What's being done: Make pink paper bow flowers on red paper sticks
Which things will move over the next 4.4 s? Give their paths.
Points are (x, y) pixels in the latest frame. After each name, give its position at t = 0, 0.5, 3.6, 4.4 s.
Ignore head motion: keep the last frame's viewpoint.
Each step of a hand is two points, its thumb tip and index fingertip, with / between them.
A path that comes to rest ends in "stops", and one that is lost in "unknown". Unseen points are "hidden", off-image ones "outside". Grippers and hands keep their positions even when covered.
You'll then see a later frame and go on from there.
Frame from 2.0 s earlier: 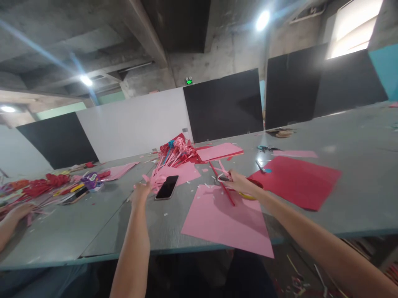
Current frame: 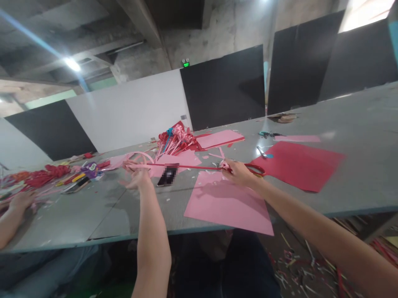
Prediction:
pink paper bow: (138, 163) (139, 166) (165, 157) (169, 161)
red paper stick: (183, 167) (181, 169) (194, 160) (195, 160)
left hand: (152, 156)/(137, 151) (148, 159)/(137, 156) (158, 155)/(154, 154) (177, 162)/(174, 159)

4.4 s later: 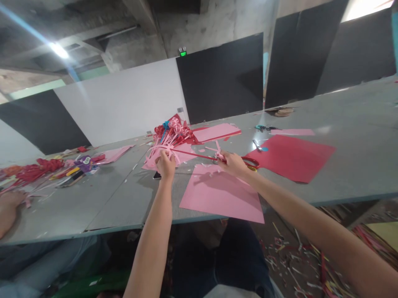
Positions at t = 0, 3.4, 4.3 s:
pink paper bow: (164, 155) (167, 146) (183, 130)
red paper stick: (191, 154) (192, 154) (192, 139)
left hand: (173, 155)/(169, 153) (162, 149)/(165, 151) (200, 152)/(203, 159)

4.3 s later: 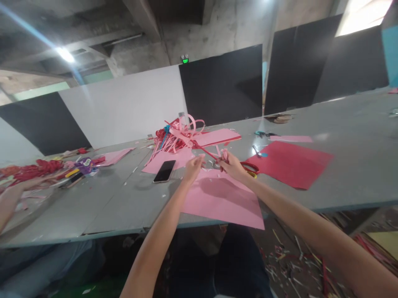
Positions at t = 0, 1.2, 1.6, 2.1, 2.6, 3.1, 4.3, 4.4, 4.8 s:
pink paper bow: (185, 134) (169, 140) (168, 138) (169, 139) (170, 139) (171, 139) (204, 157) (210, 155) (210, 154)
red paper stick: (194, 143) (175, 141) (178, 143) (179, 143) (176, 142) (171, 139) (206, 153) (209, 152) (211, 151)
left hand: (201, 156)/(204, 163) (188, 141)/(190, 142) stops

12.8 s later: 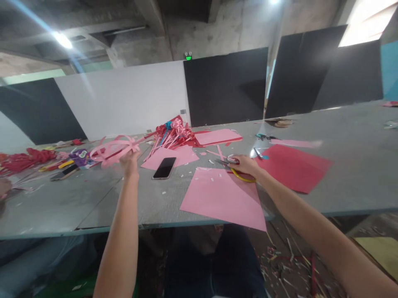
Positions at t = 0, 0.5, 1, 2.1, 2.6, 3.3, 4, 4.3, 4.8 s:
pink paper bow: (116, 150) (139, 148) (158, 146) (208, 152) (199, 153) (200, 153) (195, 156) (189, 156) (185, 157)
red paper stick: (124, 147) (142, 144) (158, 141) (186, 131) (207, 157) (209, 159) (205, 161) (202, 163) (200, 164)
large pink paper sheet: (224, 196) (224, 188) (226, 190) stops
large red paper sheet: (295, 167) (303, 162) stops
yellow-handled scissors: (241, 175) (258, 172) (261, 173) (265, 171) stops
red-handled scissors: (250, 168) (269, 171) hidden (277, 170) stops
white-handled scissors: (231, 161) (253, 154) (252, 152) (250, 157) stops
right hand: (231, 164)/(231, 162) (249, 158)/(251, 159) (254, 152)/(251, 153) (219, 164)/(215, 163) (213, 167)/(214, 173) (215, 164)/(214, 170) (212, 168)/(212, 175) (211, 171)/(212, 178) (209, 172)/(212, 181)

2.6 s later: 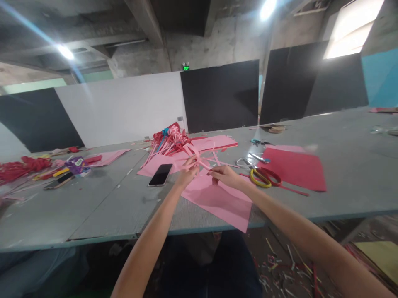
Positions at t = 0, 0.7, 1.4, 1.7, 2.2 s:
pink paper bow: (195, 160) (196, 159) (192, 162) (185, 163) (181, 164)
red paper stick: (203, 164) (205, 165) (201, 167) (198, 169) (196, 170)
left hand: (198, 166)/(201, 160) (198, 170)/(203, 166) (196, 170)/(198, 160) (192, 167)/(193, 162) (186, 167)/(187, 161)

